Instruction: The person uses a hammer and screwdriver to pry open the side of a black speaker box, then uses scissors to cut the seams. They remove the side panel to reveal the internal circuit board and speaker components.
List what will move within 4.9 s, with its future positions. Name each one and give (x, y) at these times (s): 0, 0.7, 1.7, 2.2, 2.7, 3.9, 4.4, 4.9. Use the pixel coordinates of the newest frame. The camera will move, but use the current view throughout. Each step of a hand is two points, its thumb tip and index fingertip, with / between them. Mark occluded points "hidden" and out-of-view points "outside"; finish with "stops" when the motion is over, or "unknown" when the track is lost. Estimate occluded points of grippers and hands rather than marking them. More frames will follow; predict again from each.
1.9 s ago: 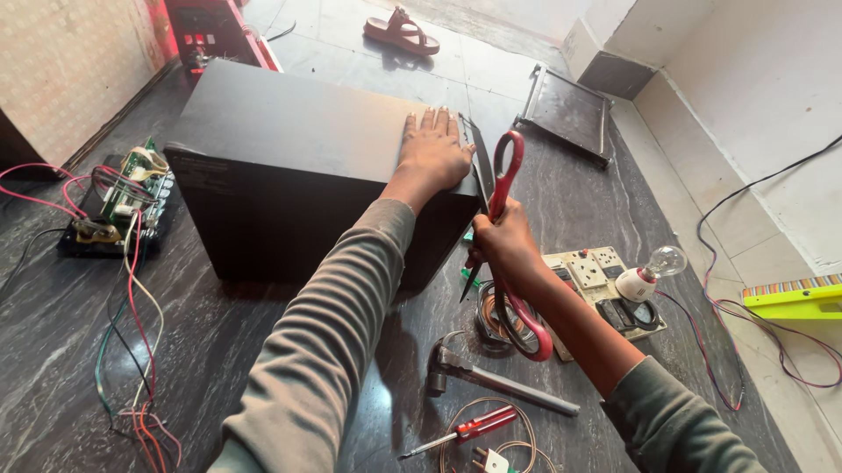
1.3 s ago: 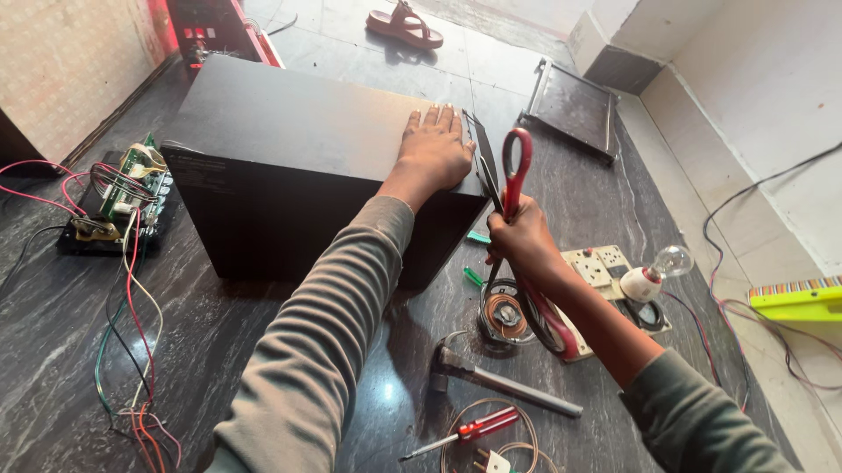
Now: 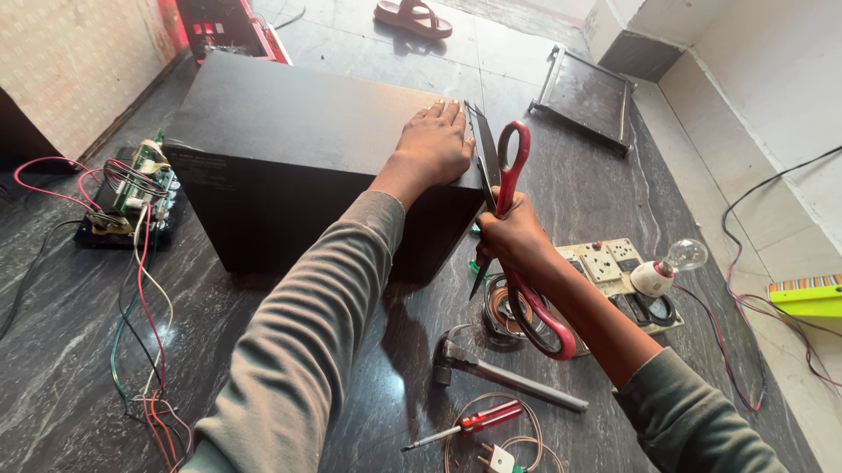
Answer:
black speaker box: (322, 164) (327, 168) (333, 161) (332, 153) (321, 153) (336, 171) (342, 193) (368, 186)
red-handled scissors: (503, 236) (532, 220) (505, 250) (517, 208) (523, 181) (529, 148) (534, 150) (531, 159)
left hand: (470, 138)/(460, 108) (469, 148)/(459, 112) (473, 151)/(477, 131) (461, 144)/(463, 113) (455, 103)/(447, 76) (480, 117)/(468, 112) (496, 148)/(478, 148) (463, 205)/(446, 186)
right hand: (477, 216)/(478, 219) (496, 213)/(501, 215) (487, 219)/(479, 225) (506, 163)/(490, 160) (502, 147)/(491, 148) (501, 118)/(499, 125) (515, 150)/(508, 144) (507, 154)/(495, 150)

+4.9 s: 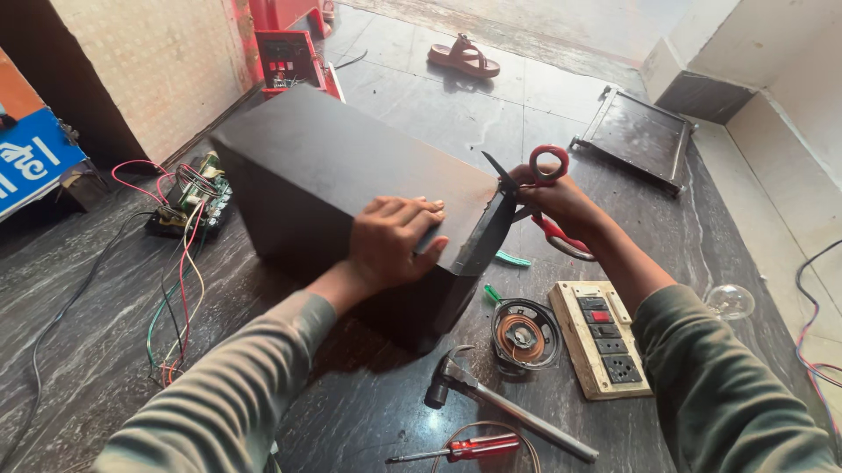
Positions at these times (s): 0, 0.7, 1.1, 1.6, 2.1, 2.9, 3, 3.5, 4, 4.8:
black speaker box: (362, 210) (356, 201) (357, 198) (360, 194) (359, 193) (361, 179) (358, 175) (347, 177) (347, 175) (347, 164)
red-handled scissors: (537, 200) (471, 231) (500, 209) (523, 213) (534, 215) (498, 207) (489, 201) (483, 206) (486, 208) (479, 195)
left hand: (448, 234)/(437, 216) (361, 146)/(341, 128) (356, 148)/(292, 114) (359, 144)/(282, 119) (361, 143)/(283, 116) (365, 131)/(304, 104) (356, 128)/(309, 107) (385, 178)/(368, 156) (391, 171)/(368, 132) (388, 154)/(360, 133)
right hand: (514, 194)/(502, 189) (441, 238)/(454, 243) (450, 215)/(473, 221) (471, 216)/(487, 207) (476, 215)/(505, 227) (437, 208)/(470, 216) (426, 205)/(460, 212) (422, 203)/(458, 214) (422, 204)/(457, 216) (418, 191)/(456, 206)

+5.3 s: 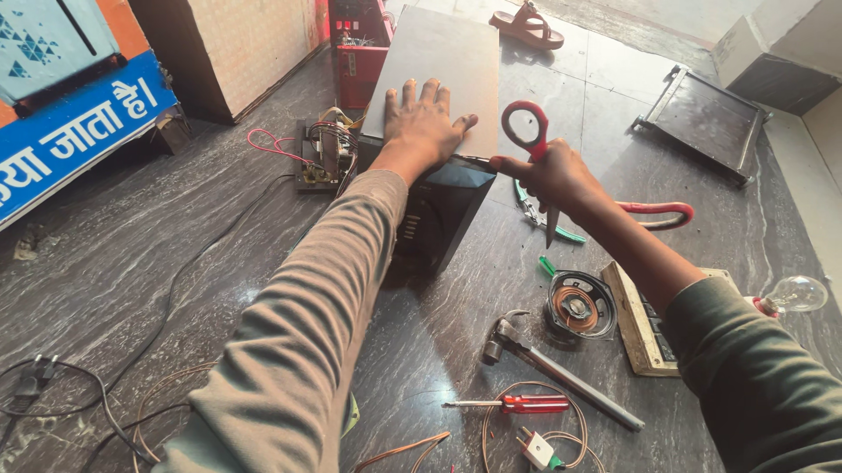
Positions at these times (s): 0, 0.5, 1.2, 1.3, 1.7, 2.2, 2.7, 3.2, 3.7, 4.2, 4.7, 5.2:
red-handled scissors: (555, 180) (549, 163) (541, 182) (537, 180) (539, 187) (533, 197) (529, 204) (528, 198) (527, 208) (528, 194) (542, 200) (536, 220)
left hand: (473, 116)/(442, 84) (438, 103)/(374, 62) (447, 101)/(369, 77) (446, 102)/(371, 78) (496, 161)/(481, 108) (484, 170)/(484, 123) (484, 174)/(483, 123) (480, 172)/(478, 122) (483, 169)/(480, 123) (473, 167)/(472, 121) stops
right hand: (494, 165)/(532, 189) (489, 165)/(525, 179) (491, 163)/(506, 186) (494, 178)/(510, 191) (494, 186)/(511, 198) (488, 189)/(504, 204) (504, 197)/(508, 212) (499, 190)/(512, 211) (502, 192)/(510, 210) (496, 186)/(510, 199) (511, 196)/(528, 210) (505, 206)/(522, 224)

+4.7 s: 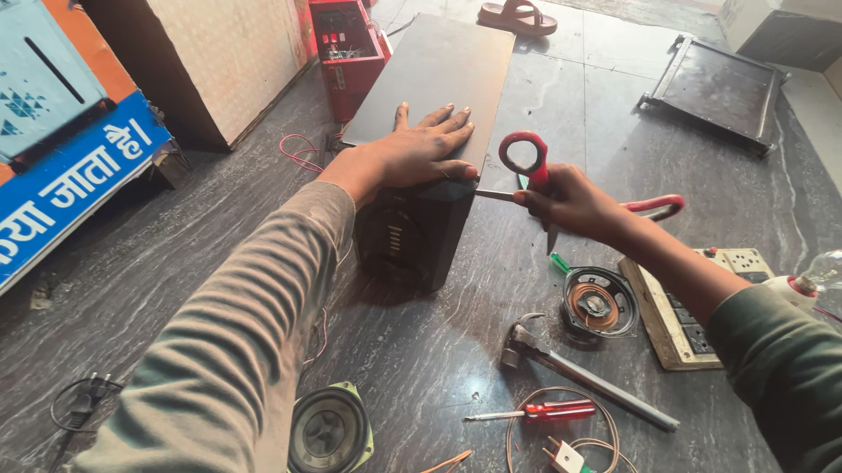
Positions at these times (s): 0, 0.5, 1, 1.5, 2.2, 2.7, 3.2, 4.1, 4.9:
red-handled scissors: (550, 197) (545, 219) (524, 241) (544, 218) (514, 236) (535, 225) (520, 242) (512, 251) (492, 291)
right hand: (516, 197)/(536, 209) (511, 208)/(531, 225) (499, 220)/(510, 235) (511, 215)/(529, 232) (486, 217)/(503, 215) (498, 217)/(514, 218) (489, 230)/(504, 232) (484, 250)/(493, 243) (468, 280)/(478, 277)

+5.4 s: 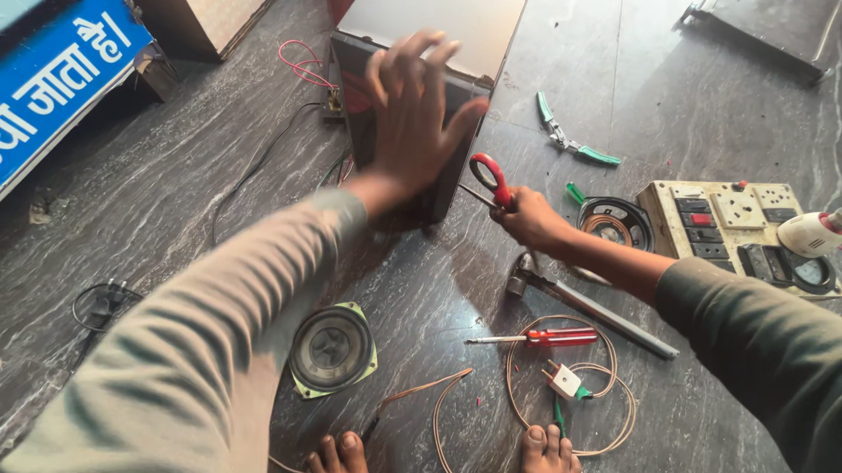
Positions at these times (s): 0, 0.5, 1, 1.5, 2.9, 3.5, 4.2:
black speaker box: (424, 81) (426, 74) (439, 61) (442, 57) (433, 53) (454, 61) (451, 55)
red-handled scissors: (510, 210) (510, 204) (541, 172) (527, 159) outside (525, 13) (531, 6)
left hand: (490, 104)/(451, 38) (355, 49)/(355, 65) (354, 49)/(355, 70) (351, 49)/(350, 72) (439, 83)/(342, 5) (459, 95)/(358, 28) (486, 80)/outside
right hand: (491, 213)/(500, 218) (493, 206)/(501, 206) (510, 170)/(520, 184) (494, 146)/(499, 161) (480, 45)/(485, 28) (484, 62)/(472, 23) (496, 44)/(477, 12)

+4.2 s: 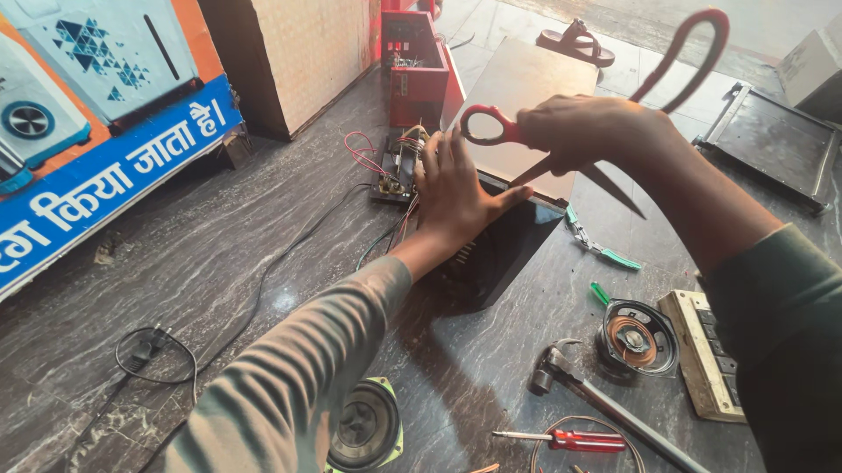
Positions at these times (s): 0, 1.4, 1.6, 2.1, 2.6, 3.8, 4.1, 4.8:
black speaker box: (503, 171) (497, 175) (502, 174) (509, 173) (502, 182) (512, 161) (521, 160) (532, 159)
red-handled scissors: (572, 142) (534, 141) (539, 136) (553, 136) (529, 128) (653, 176) (563, 259) (552, 242)
left hand: (531, 194)/(453, 122) (466, 149)/(437, 131) (463, 147)/(441, 134) (466, 151)/(435, 132) (472, 157)/(434, 128) (540, 210)/(514, 203) (554, 238)/(523, 206) (488, 206)/(469, 218)
right hand: (541, 166)/(526, 140) (517, 157)/(521, 155) (526, 158)/(525, 152) (526, 164)/(537, 148) (501, 159)/(508, 151) (621, 188)/(636, 188) (549, 259)/(559, 259) (523, 180)/(502, 178)

